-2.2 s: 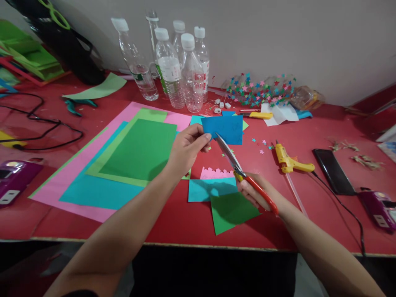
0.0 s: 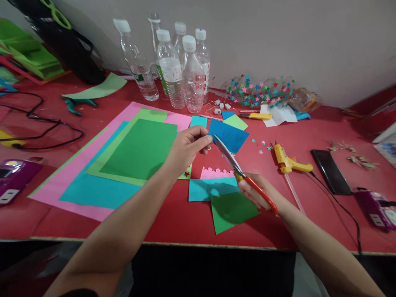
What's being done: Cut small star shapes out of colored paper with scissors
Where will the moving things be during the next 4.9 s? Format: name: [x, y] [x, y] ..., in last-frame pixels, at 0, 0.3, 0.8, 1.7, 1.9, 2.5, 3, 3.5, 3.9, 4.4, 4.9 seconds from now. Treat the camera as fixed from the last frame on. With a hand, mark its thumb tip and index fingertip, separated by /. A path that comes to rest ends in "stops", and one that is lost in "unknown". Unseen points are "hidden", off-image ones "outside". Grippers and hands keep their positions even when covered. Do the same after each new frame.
small dark blue paper sheet: [228, 136] [227, 136] [226, 137] [225, 123] [224, 124] [226, 124] [229, 129] [224, 135] [220, 140] [219, 143] [218, 145]
right hand: [236, 182]/[247, 190] [235, 181]/[246, 190] [235, 181]/[247, 190] [235, 181]/[239, 194] [232, 181]/[240, 193] [235, 181]/[242, 191] [236, 179]/[246, 190] [234, 182]/[243, 190] [236, 182]/[246, 190] stops

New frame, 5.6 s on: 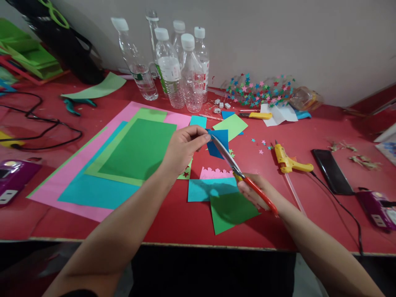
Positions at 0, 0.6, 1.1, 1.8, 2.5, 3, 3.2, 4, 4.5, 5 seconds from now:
small dark blue paper sheet: [218, 143] [219, 145] [218, 146] [232, 137] [230, 140] [230, 140] [219, 143] [210, 139] [209, 142] [209, 144]

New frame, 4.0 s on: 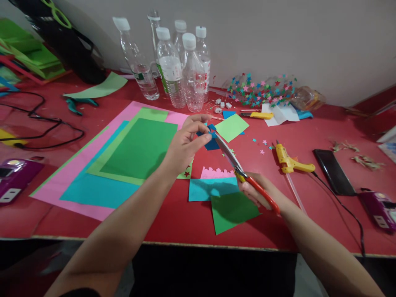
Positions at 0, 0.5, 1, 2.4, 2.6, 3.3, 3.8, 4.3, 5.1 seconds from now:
red-handled scissors: [241, 172] [242, 173] [242, 174] [241, 174] [240, 173] [239, 173] [258, 159] [253, 157] [258, 157]
small dark blue paper sheet: [212, 139] [210, 141] [210, 144] [219, 149] [219, 150] [220, 149] [231, 165] [229, 170] [232, 171]
left hand: [210, 135]/[209, 139] [210, 137]/[208, 139] [212, 139]/[209, 143] [216, 142]/[210, 145] [216, 142]/[210, 146] [218, 142]/[211, 144] [233, 155]/[228, 158] [235, 158]/[230, 161] [221, 153]/[221, 152]
right hand: [239, 183]/[246, 191] [237, 183]/[249, 191] [236, 183]/[248, 191] [238, 183]/[244, 192] [235, 183]/[245, 191] [234, 181]/[245, 189] [242, 169]/[248, 177] [241, 167]/[246, 171] [247, 167]/[252, 172]

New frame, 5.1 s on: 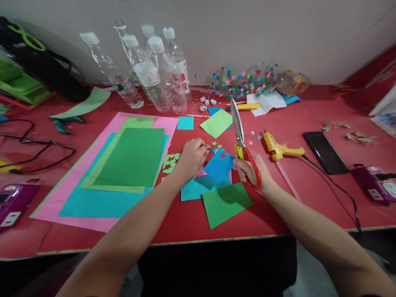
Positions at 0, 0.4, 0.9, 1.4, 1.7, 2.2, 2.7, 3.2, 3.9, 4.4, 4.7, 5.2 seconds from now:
red-handled scissors: [242, 148] [242, 147] [241, 150] [229, 164] [228, 165] [227, 166] [225, 168] [226, 167] [225, 166] stops
small dark blue paper sheet: [219, 166] [221, 164] [221, 163] [189, 132] [189, 133] [188, 132] [187, 132] [188, 132] [191, 134] [191, 134] [191, 134] [196, 137]
left hand: [209, 150]/[210, 149] [220, 165]/[218, 165] [223, 162]/[220, 163] [195, 136]/[192, 137] [193, 136]/[191, 139] [191, 134]/[190, 137] [191, 134]/[189, 138] [193, 135]/[191, 139] [196, 137]/[195, 141] [197, 137]/[195, 140] [194, 136]/[193, 139] [197, 137]/[194, 143]
right hand: [233, 160]/[238, 164] [233, 159]/[239, 164] [229, 159]/[237, 168] [222, 176]/[234, 178] [222, 177]/[236, 180] [222, 180]/[234, 181] [220, 176]/[232, 183] [220, 176]/[233, 183] [220, 175]/[231, 183] [220, 175]/[233, 182] [220, 175]/[234, 181] [226, 173]/[233, 182]

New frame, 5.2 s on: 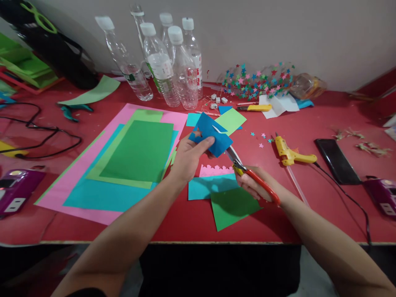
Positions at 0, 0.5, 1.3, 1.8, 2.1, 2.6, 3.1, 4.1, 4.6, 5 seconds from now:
small dark blue paper sheet: [211, 135] [211, 136] [214, 138] [210, 132] [206, 126] [204, 122] [203, 124] [206, 126] stops
left hand: [213, 136]/[208, 142] [213, 136]/[213, 144] [216, 138]/[213, 145] [213, 136]/[212, 137] [207, 134]/[202, 134] [208, 135]/[203, 133] [207, 134]/[205, 137] [209, 136]/[206, 142] [210, 136]/[206, 142] [203, 131]/[202, 133]
right hand: [239, 176]/[244, 185] [233, 177]/[239, 187] [232, 176]/[242, 187] [234, 175]/[244, 183] [234, 174]/[244, 183] [233, 175]/[245, 182] stops

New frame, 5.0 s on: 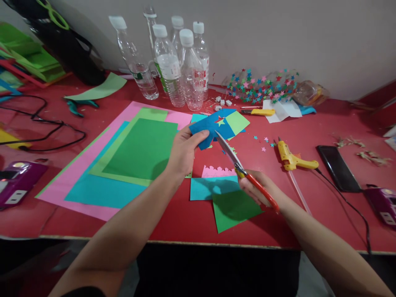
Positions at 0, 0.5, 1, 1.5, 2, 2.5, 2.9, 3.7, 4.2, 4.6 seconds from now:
small dark blue paper sheet: [212, 130] [217, 134] [217, 134] [219, 135] [220, 136] [216, 131] [215, 125] stops
left hand: [210, 132]/[208, 134] [217, 139]/[216, 138] [218, 139]/[216, 138] [221, 140]/[218, 140] [222, 141]/[220, 140] [217, 135]/[217, 136] [212, 132]/[208, 137] [212, 134]/[207, 138] [213, 134]/[212, 140] [214, 134]/[211, 137]

